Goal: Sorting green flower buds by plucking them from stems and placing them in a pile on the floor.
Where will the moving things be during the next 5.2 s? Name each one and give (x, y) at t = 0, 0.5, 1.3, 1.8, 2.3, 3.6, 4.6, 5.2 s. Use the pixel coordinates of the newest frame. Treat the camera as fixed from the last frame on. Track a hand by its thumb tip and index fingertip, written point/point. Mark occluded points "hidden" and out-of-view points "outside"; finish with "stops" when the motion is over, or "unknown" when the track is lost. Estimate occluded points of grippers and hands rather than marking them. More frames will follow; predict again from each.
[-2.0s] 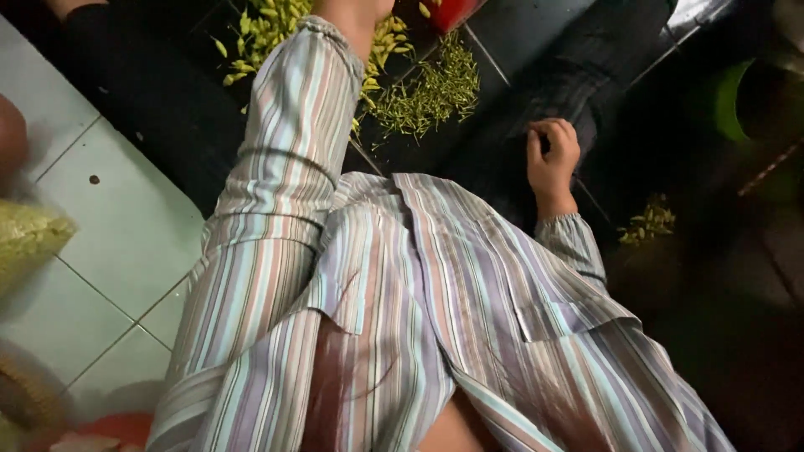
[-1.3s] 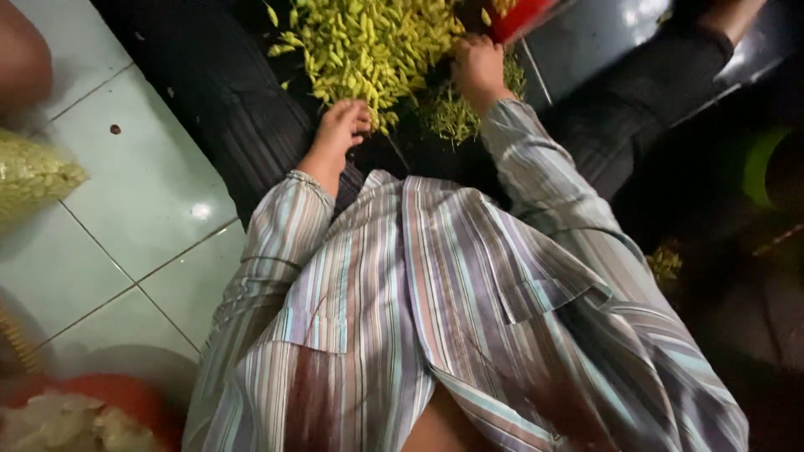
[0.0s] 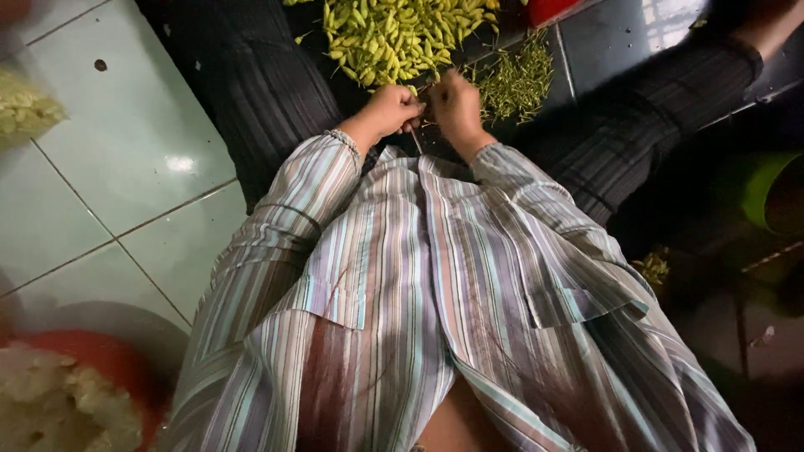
left hand: (422, 108)/(416, 115) (413, 85)/(415, 94) (417, 89)/(417, 93) (420, 96)/(417, 99) (410, 82)/(413, 85) (408, 79)/(419, 75) (416, 84)/(408, 89) (424, 92)/(421, 96)
right hand: (438, 92)/(441, 90) (474, 18)/(482, 12) (430, 96)/(429, 84) (445, 86)/(447, 87) (440, 53)/(442, 50) (440, 68)/(441, 61) (444, 80)/(446, 78) (434, 80)/(431, 79)

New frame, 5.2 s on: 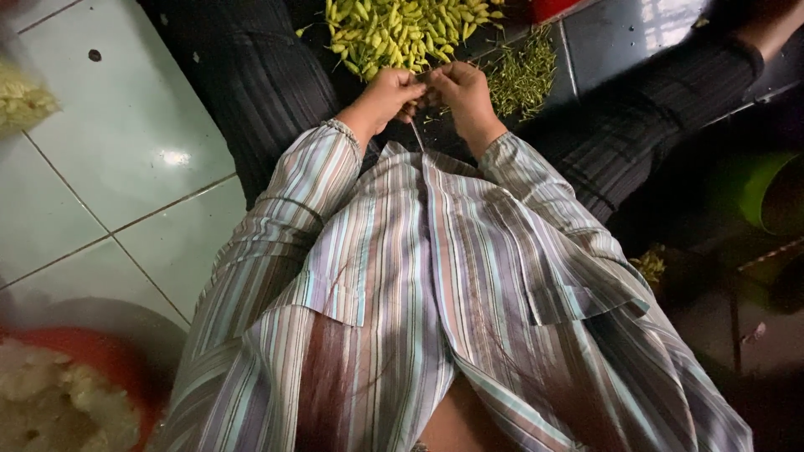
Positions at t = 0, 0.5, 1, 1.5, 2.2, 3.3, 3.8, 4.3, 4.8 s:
left hand: (422, 89)/(419, 94) (422, 90)/(418, 97) (416, 92)/(413, 95) (425, 98)/(420, 105) (409, 88)/(416, 85) (424, 112)/(415, 112) (422, 100)/(427, 109) (411, 73)/(411, 83) (412, 70)/(410, 78)
right hand: (433, 78)/(429, 76) (431, 92)/(432, 89) (435, 92)/(438, 90) (437, 104)/(437, 102) (471, 85)/(471, 84) (431, 97)/(434, 98) (457, 60)/(462, 44) (449, 57)/(456, 42) (431, 73)/(434, 65)

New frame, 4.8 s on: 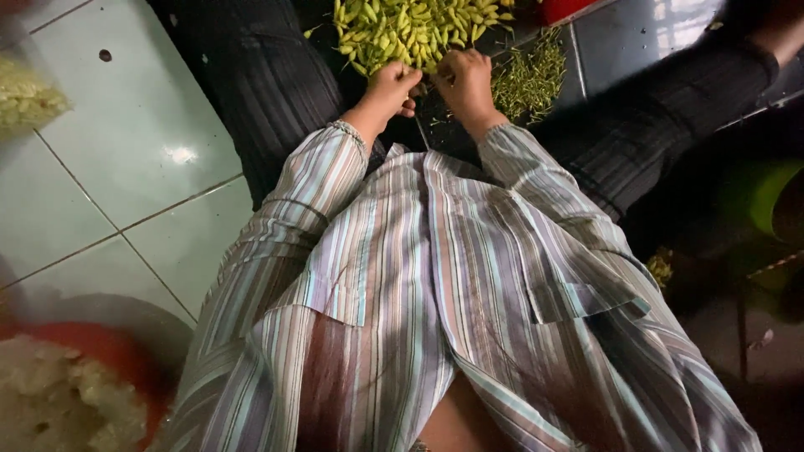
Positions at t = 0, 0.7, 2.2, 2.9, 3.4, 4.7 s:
left hand: (418, 74)/(417, 82) (421, 85)/(420, 87) (408, 75)/(407, 77) (423, 90)/(431, 84) (431, 90)/(429, 99) (415, 77)/(420, 86)
right hand: (438, 76)/(441, 69) (431, 90)/(435, 88) (432, 60)/(437, 53) (437, 79)/(439, 70) (436, 77)/(440, 79) (446, 81)/(449, 81)

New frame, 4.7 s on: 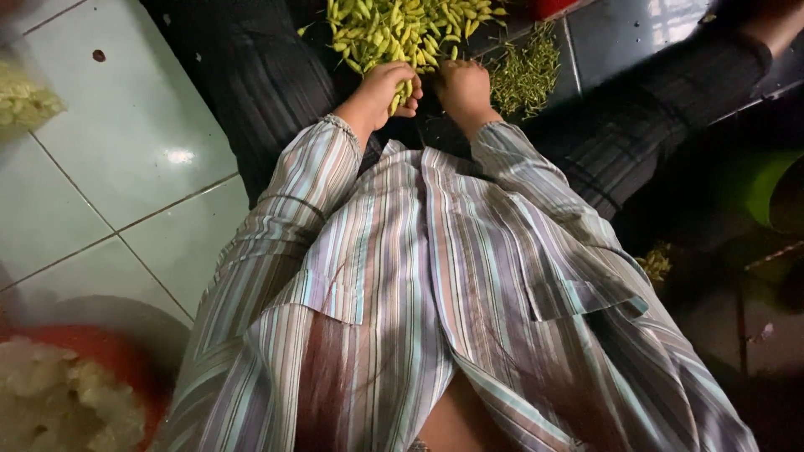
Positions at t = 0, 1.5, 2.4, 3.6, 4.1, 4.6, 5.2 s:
left hand: (411, 74)/(416, 82) (420, 83)/(419, 88) (420, 78)/(421, 81) (423, 93)/(423, 92) (419, 63)/(419, 80) (417, 66)/(417, 75) (422, 76)/(418, 78)
right hand: (442, 77)/(445, 77) (428, 76)/(434, 79) (459, 61)/(463, 57) (431, 85)/(434, 81) (450, 59)/(448, 46) (441, 70)/(443, 57) (429, 81)/(436, 79)

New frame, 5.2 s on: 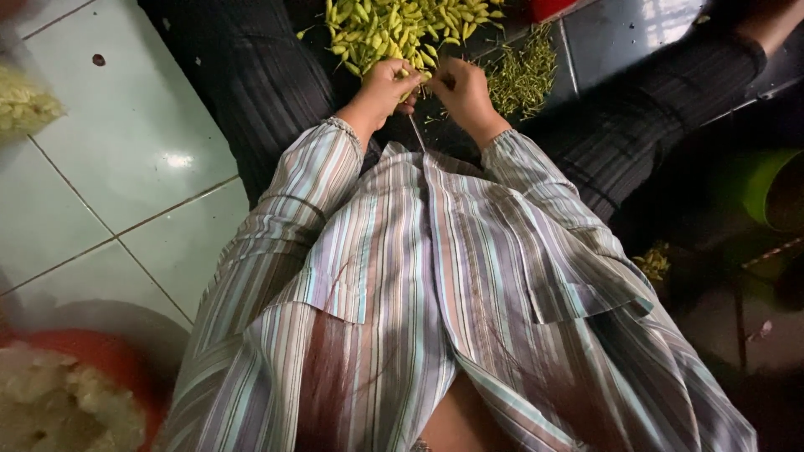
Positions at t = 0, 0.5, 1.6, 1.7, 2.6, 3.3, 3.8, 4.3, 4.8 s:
handful of green buds: (407, 90) (400, 92) (402, 93) (402, 94) (393, 79) (404, 95) (409, 86) (422, 53) hidden
left hand: (423, 77)/(419, 79) (405, 74)/(410, 67) (415, 72)/(416, 75) (416, 73)/(417, 75) (394, 54)/(396, 49) (418, 75)/(419, 80) (415, 76)/(411, 80) (437, 29)/(438, 25) outside
right hand: (430, 83)/(437, 80) (439, 57)/(446, 45) (422, 86)/(427, 81) (421, 85)/(425, 81) (436, 71)/(438, 61) (430, 83)/(428, 76) (430, 81)/(436, 80) (460, 89)/(473, 60) (488, 48)/(493, 35)

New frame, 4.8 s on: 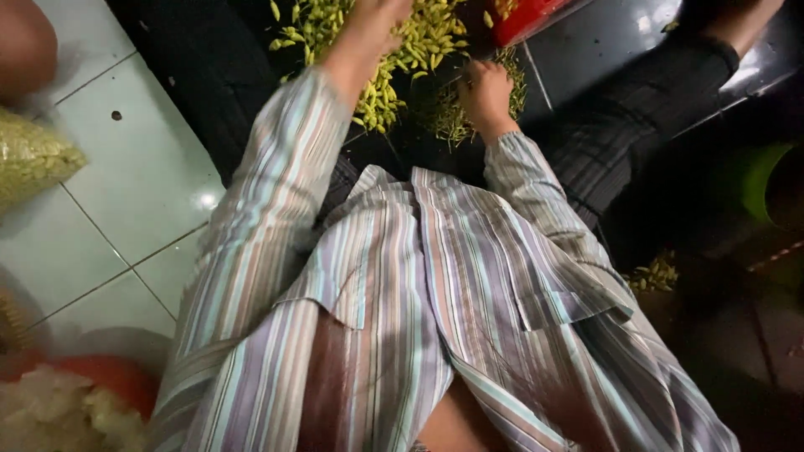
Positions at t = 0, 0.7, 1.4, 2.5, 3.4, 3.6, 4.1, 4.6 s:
left hand: outside (379, 106)/(383, 99) (379, 111)/(382, 107) (393, 110)/(392, 110) (386, 109)/(386, 109) (399, 123)/(397, 117) (398, 131)/(393, 128) (393, 119)/(394, 122)
right hand: (463, 82)/(466, 71) (438, 68)/(440, 67) (457, 71)/(452, 59) (406, 116)/(409, 114) (424, 86)/(425, 81) (402, 111)/(404, 113) (402, 113)/(408, 117) (480, 60)/(484, 49)

